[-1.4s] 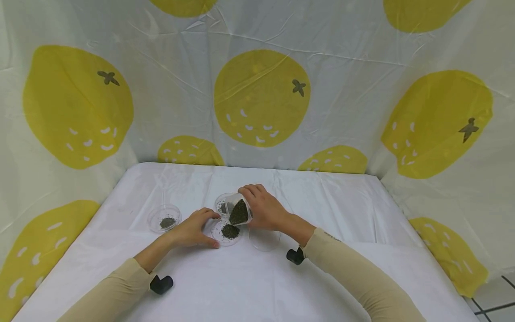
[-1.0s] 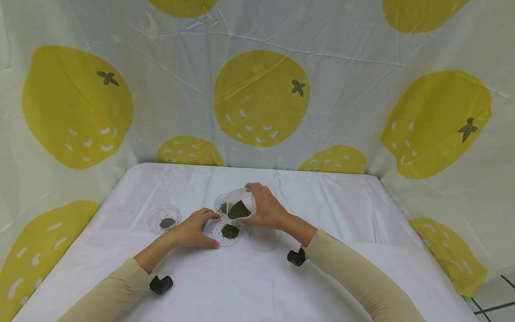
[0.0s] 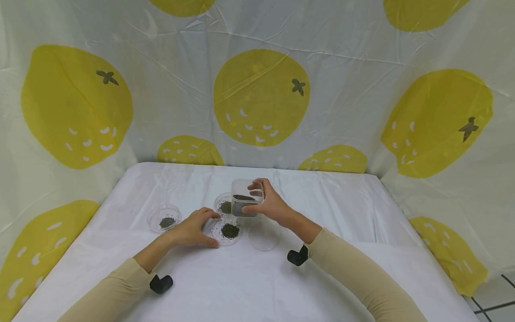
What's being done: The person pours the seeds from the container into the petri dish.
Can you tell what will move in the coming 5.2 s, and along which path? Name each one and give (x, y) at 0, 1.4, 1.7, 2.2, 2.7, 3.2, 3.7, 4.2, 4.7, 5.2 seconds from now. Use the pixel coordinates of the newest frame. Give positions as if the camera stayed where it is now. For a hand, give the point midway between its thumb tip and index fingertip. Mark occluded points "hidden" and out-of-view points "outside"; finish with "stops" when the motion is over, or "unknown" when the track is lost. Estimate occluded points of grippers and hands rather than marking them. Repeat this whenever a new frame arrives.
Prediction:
clear square seed container: (246, 198) (286, 194) (298, 195) (315, 203) (318, 209) stops
right hand: (253, 196) (294, 192) (305, 194) (324, 202) (327, 209) (327, 209) (327, 207) (332, 200) (328, 193) (320, 190)

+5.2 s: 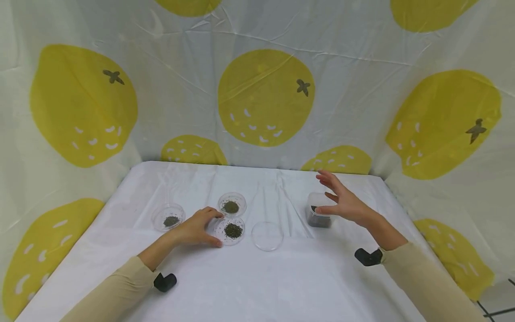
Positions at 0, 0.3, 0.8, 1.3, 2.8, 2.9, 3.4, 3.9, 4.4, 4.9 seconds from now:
clear round petri dish lid: (267, 236) (267, 236) (267, 236) (267, 236) (267, 234) (267, 234) (269, 229) (264, 228) (259, 227) (247, 221)
right hand: (324, 191) (312, 194) (291, 205) (283, 216) (276, 234) (276, 235) (279, 228) (273, 226) (265, 221) (251, 218)

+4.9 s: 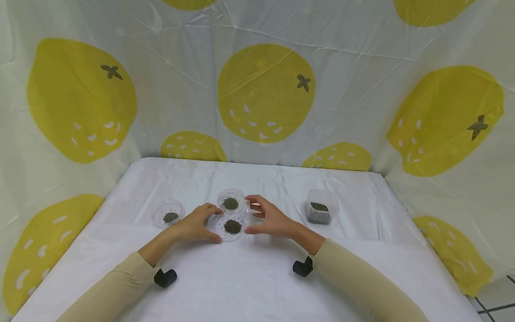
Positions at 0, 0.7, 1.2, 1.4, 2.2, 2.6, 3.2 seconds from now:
clear round petri dish lid: (246, 217) (234, 221) (231, 223) (229, 224) stops
right hand: (251, 215) (239, 219) (232, 221) (231, 222) (229, 226) stops

